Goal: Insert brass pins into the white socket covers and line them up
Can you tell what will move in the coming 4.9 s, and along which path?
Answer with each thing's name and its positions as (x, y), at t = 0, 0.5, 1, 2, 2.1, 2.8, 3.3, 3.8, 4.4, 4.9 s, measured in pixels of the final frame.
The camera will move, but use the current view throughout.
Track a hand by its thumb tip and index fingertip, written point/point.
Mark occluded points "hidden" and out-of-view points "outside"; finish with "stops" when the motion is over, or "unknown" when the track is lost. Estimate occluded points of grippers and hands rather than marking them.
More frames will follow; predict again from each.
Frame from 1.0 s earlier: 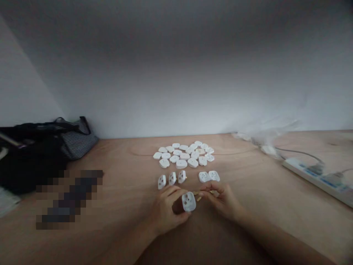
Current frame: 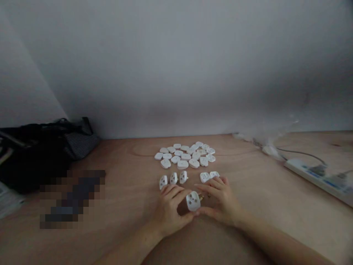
white socket cover: (193, 201) (195, 202) (192, 176) stops
white socket cover: (205, 177) (205, 177) (205, 177) (205, 176) (206, 179) (197, 196) (196, 198) (194, 200) (207, 185) (207, 184)
left hand: (197, 211)/(194, 194) (197, 214)/(191, 194) (191, 208)/(187, 207) (188, 194)/(191, 198) (187, 193)/(190, 196) (188, 197)/(188, 201) (190, 198)/(191, 193) (191, 198)/(193, 197) (197, 203)/(201, 197) (199, 202)/(202, 204)
right hand: (197, 212)/(194, 188) (198, 218)/(196, 196) (192, 183)/(190, 173) (204, 184)/(204, 173) (205, 187)/(204, 175) (197, 205)/(193, 189) (194, 205)/(193, 190) (193, 216)/(191, 194) (208, 194)/(205, 180) (207, 193)/(205, 178)

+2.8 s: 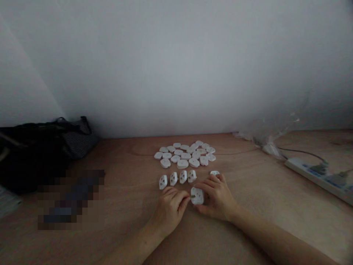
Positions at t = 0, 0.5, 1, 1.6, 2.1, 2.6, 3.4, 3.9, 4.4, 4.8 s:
white socket cover: (197, 196) (197, 198) (195, 200) (208, 185) (208, 184) (195, 198) (193, 200) (196, 199) (192, 197) (193, 199)
brass pin: hidden hidden hidden (201, 198) (199, 194) (188, 191) hidden hidden hidden hidden
left hand: (189, 196)/(189, 201) (191, 198)/(191, 193) (192, 198)/(194, 197) (198, 203)/(202, 196) (200, 202)/(203, 204) (184, 192)/(187, 193) (192, 194)/(191, 191) (199, 217)/(196, 188) (196, 211)/(193, 189) (198, 212)/(194, 190)
right hand: (197, 205)/(194, 188) (195, 205)/(194, 190) (194, 216)/(192, 193) (209, 193)/(206, 179) (208, 193)/(206, 178) (197, 211)/(193, 192) (193, 213)/(190, 190) (197, 220)/(195, 180) (212, 202)/(215, 193) (215, 193)/(216, 194)

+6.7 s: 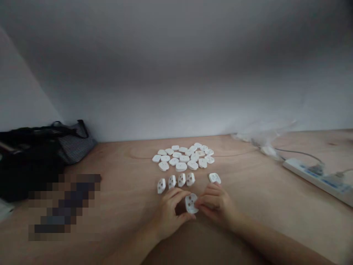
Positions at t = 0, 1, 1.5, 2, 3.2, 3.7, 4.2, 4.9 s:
white socket cover: (191, 203) (207, 176) (200, 177) stops
white socket cover: (215, 178) (215, 178) (215, 178) (216, 186) (200, 201) (199, 199) (197, 200) (199, 203)
left hand: (198, 218)/(193, 196) (197, 217)/(199, 201) (196, 217)/(201, 201) (194, 216)/(201, 204) (186, 202)/(190, 199) (186, 200)/(189, 198) (187, 202)/(193, 199) (190, 206)/(199, 202)
right hand: (197, 205)/(196, 209) (209, 184)/(208, 172) (202, 184)/(198, 171) (214, 193)/(209, 181) (203, 216)/(197, 192) (198, 213)/(196, 194) (196, 213)/(195, 194) (197, 216)/(195, 197)

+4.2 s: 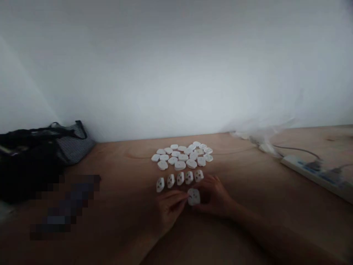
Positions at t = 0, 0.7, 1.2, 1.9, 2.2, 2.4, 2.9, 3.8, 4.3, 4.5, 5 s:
white socket cover: (194, 197) (195, 200) (198, 196) (199, 196) (199, 197) (197, 200) (195, 203) (194, 207) (193, 203) (192, 202) (185, 197)
left hand: (186, 200)/(191, 197) (188, 204)/(197, 199) (184, 198)/(189, 196) (187, 204)/(186, 204) (184, 198)/(184, 202) (183, 196)/(185, 197) (188, 198)/(191, 200) (193, 201)/(188, 194) (196, 215)/(193, 193) (195, 218)/(193, 192) (185, 206)/(185, 189)
right hand: (195, 211)/(193, 192) (195, 213)/(194, 194) (199, 210)/(197, 191) (199, 207)/(198, 190) (200, 209)/(197, 191) (198, 213)/(195, 194) (195, 217)/(191, 197) (194, 223)/(190, 200) (193, 220)/(189, 195) (193, 223)/(189, 195) (197, 209)/(191, 196)

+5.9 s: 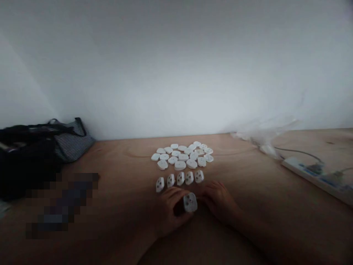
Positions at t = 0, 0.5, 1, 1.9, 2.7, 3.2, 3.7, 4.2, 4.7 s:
white socket cover: (190, 202) (190, 203) (189, 202) (192, 203) (210, 175) stops
left hand: (192, 213)/(192, 195) (190, 214)/(192, 195) (192, 215)/(192, 195) (195, 218)/(191, 194) (194, 223)/(196, 203) (193, 222)/(197, 202) (185, 224)/(190, 201) (185, 228)/(191, 202) (163, 189)/(165, 174)
right hand: (201, 196)/(200, 199) (201, 198)/(197, 200) (199, 206)/(191, 207) (195, 225)/(190, 194) (212, 179)/(209, 168) (210, 178)/(210, 164) (203, 225)/(190, 199) stops

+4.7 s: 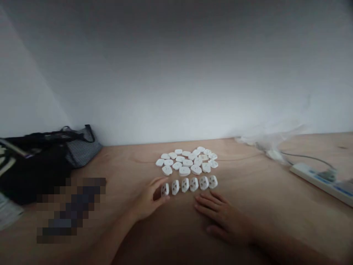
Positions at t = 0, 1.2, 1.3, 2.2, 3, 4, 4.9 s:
white socket cover: (165, 190) (193, 203) (193, 204) (163, 192) (169, 190) stops
white socket cover: (175, 187) (175, 187) (175, 187) (175, 187) (176, 185) (199, 203) (177, 188)
left hand: (168, 195)/(170, 179) (196, 214)/(193, 197) (196, 214)/(192, 197) (165, 200)/(173, 181) (181, 194)/(183, 180) (204, 216)/(198, 196) (180, 198)/(182, 182)
right hand: (209, 235)/(195, 207) (212, 230)/(202, 197) (211, 232)/(200, 194) (209, 231)/(198, 203) (209, 231)/(199, 202) (215, 233)/(199, 203) (216, 224)/(204, 200)

